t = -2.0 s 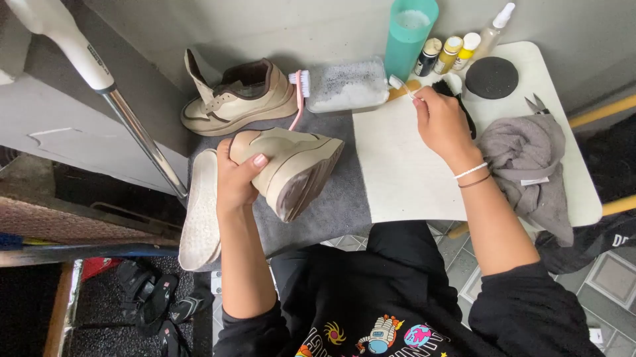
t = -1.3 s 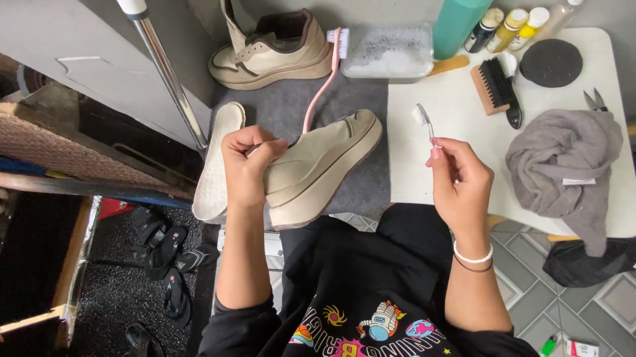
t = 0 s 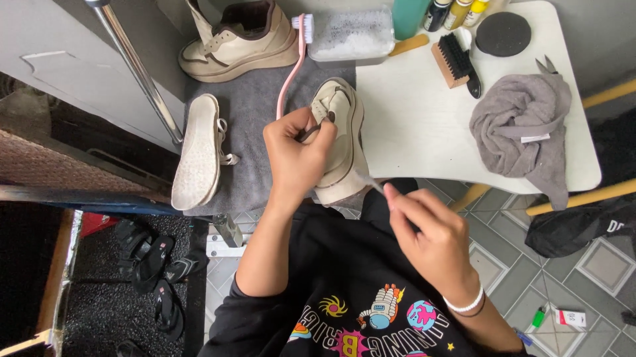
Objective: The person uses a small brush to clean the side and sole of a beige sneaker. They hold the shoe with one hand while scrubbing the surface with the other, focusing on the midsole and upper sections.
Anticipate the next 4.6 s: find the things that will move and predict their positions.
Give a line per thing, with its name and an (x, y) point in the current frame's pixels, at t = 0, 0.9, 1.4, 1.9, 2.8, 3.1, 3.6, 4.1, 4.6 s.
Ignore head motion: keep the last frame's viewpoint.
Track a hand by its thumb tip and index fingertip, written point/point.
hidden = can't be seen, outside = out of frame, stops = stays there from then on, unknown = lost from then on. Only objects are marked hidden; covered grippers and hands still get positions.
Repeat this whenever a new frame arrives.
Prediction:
beige sneaker: (340, 139) (313, 148) (311, 147) (312, 121) stops
small clear-handled toothbrush: (376, 184) (396, 32) (381, 75) (363, 128) (332, 190) (346, 170) (348, 166) (338, 190) (345, 180)
left hand: (322, 121)/(311, 148) (281, 151)/(257, 177) (276, 155)/(254, 180) (285, 125)/(268, 158) (289, 131)/(273, 161) (291, 132)/(276, 159) (289, 132)/(274, 157) stops
right hand: (394, 199)/(387, 202) (406, 35)/(397, 32) (398, 26)/(397, 37) (389, 136)/(372, 127) (354, 189)/(349, 196) (364, 172)/(365, 184) (366, 167)/(363, 180) (356, 189)/(352, 196) (359, 182)/(360, 193)

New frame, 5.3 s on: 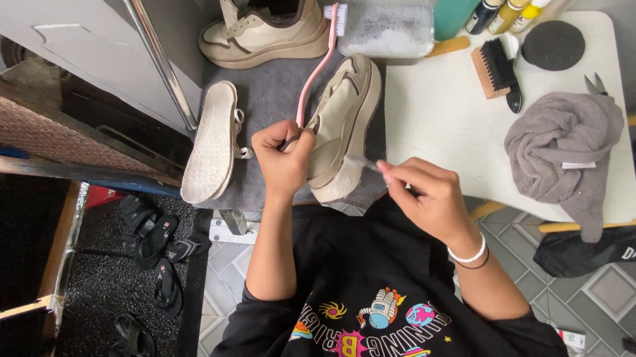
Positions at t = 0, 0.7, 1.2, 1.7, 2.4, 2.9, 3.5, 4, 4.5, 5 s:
beige sneaker: (343, 129) (339, 127) (339, 128) (338, 129) (340, 128) (340, 128) (344, 126) (348, 127) (360, 123) (372, 127)
small clear-handled toothbrush: (372, 166) (371, 177) (364, 172) (369, 154) (374, 154) (369, 170) (372, 164) (376, 161) (387, 182) (404, 189)
left hand: (307, 134)/(292, 157) (301, 131)/(284, 155) (303, 132)/(288, 154) (300, 132)/(285, 154) (303, 132)/(289, 152) (305, 128)/(292, 148) (307, 125)/(293, 146) (314, 123)/(301, 144) (337, 115)/(324, 137) (358, 111)/(327, 131)
right hand: (385, 171)/(380, 180) (384, 182)/(378, 190) (379, 175)/(373, 182) (382, 161)/(373, 158) (385, 165)/(376, 160) (385, 175)/(373, 173) (386, 171)/(376, 168) (393, 170)/(382, 166) (408, 189)/(397, 191) (415, 199)/(414, 193)

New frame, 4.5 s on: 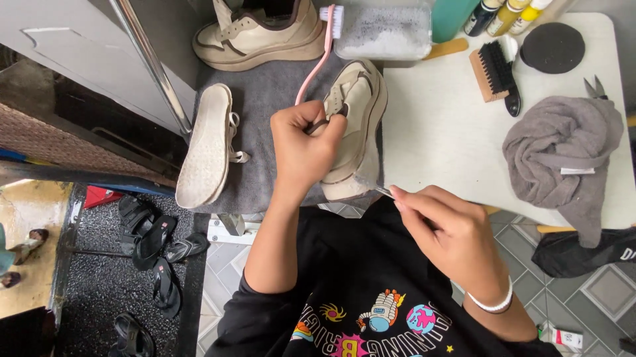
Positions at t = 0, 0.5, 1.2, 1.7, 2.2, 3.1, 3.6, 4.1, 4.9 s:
beige sneaker: (354, 129) (365, 133) (367, 130) stops
small clear-handled toothbrush: (382, 189) (398, 196) (399, 193) (403, 184) (399, 193) (402, 190) (396, 193) (392, 200) (399, 194)
left hand: (331, 120)/(317, 143) (351, 116)/(320, 137) (351, 113)/(321, 134) (347, 114)/(335, 140) stops
right hand: (402, 197)/(391, 198) (410, 206)/(408, 200) (410, 203)/(412, 199) (421, 196)/(417, 208) (416, 202)/(409, 209) (420, 198)/(413, 206) (412, 203)/(408, 211) (405, 209)/(402, 213) (411, 203)/(405, 205)

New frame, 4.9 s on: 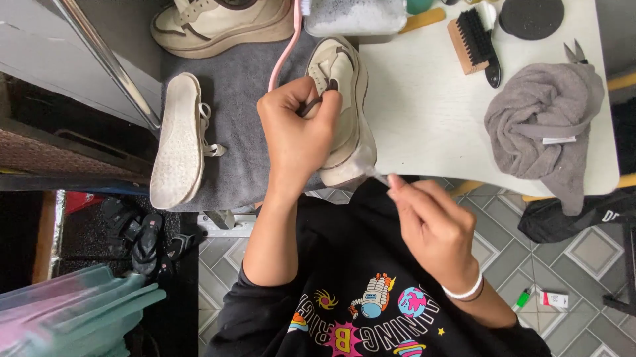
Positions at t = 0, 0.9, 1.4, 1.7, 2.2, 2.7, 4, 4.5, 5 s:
beige sneaker: (345, 111) (344, 110) (341, 110) (341, 110) (337, 110) (335, 109) (330, 111) (326, 111) (324, 110)
small clear-handled toothbrush: (380, 178) (372, 183) (386, 168) (383, 175) (376, 182) (374, 181) (372, 150) (371, 167) (371, 167)
left hand: (321, 96)/(312, 124) (320, 96)/(309, 124) (316, 97)/(305, 125) (317, 98)/(304, 126) (312, 99)/(299, 126) (310, 98)/(293, 123) (305, 101)/(289, 126) (299, 102)/(282, 127) (296, 100)/(279, 124)
right hand: (392, 185)/(386, 188) (391, 192)/(382, 193) (400, 178)/(395, 181) (395, 183)/(390, 186) (390, 189)/(387, 192) (384, 185)/(382, 191) (383, 157)/(377, 159) (381, 174)/(375, 176) (380, 172)/(377, 179)

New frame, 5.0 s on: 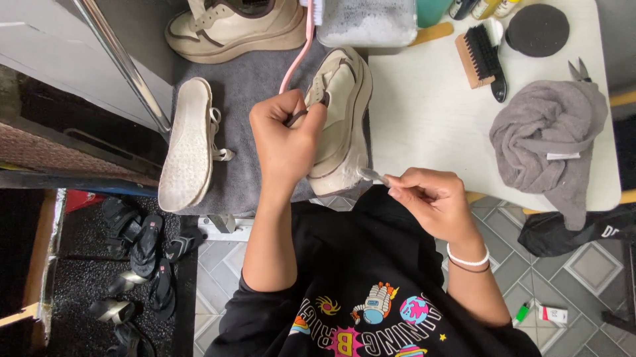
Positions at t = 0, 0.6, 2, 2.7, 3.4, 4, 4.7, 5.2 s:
small clear-handled toothbrush: (381, 178) (376, 177) (373, 166) (371, 161) (376, 163) (365, 167) (369, 156) (368, 155)
left hand: (311, 111)/(294, 134) (312, 114)/(295, 137) (307, 119)/(293, 141) (300, 120)/(289, 141) (305, 114)/(293, 134) (294, 117)/(280, 138) stops
right hand: (389, 184)/(386, 191) (386, 184)/(381, 189) (379, 178)/(379, 183) (381, 171)/(378, 171) (386, 176)/(381, 175) (376, 175)/(374, 183) (377, 168)/(372, 169) (378, 166)/(375, 169)

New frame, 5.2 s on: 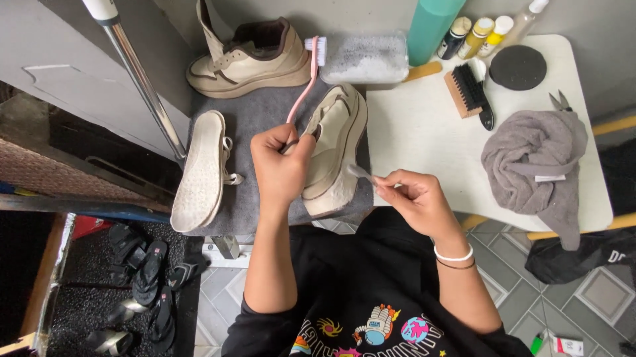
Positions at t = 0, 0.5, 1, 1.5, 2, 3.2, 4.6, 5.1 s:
small clear-handled toothbrush: (370, 178) (372, 172) (369, 170) (368, 177) (373, 168) (363, 190) (364, 193) (372, 156)
right hand: (379, 187)/(377, 190) (379, 184)/(375, 185) (377, 181)/(373, 183) (375, 187)/(372, 193) (377, 178)/(374, 179) (373, 202)/(370, 210) (372, 212)/(365, 212) (381, 171)/(375, 171)

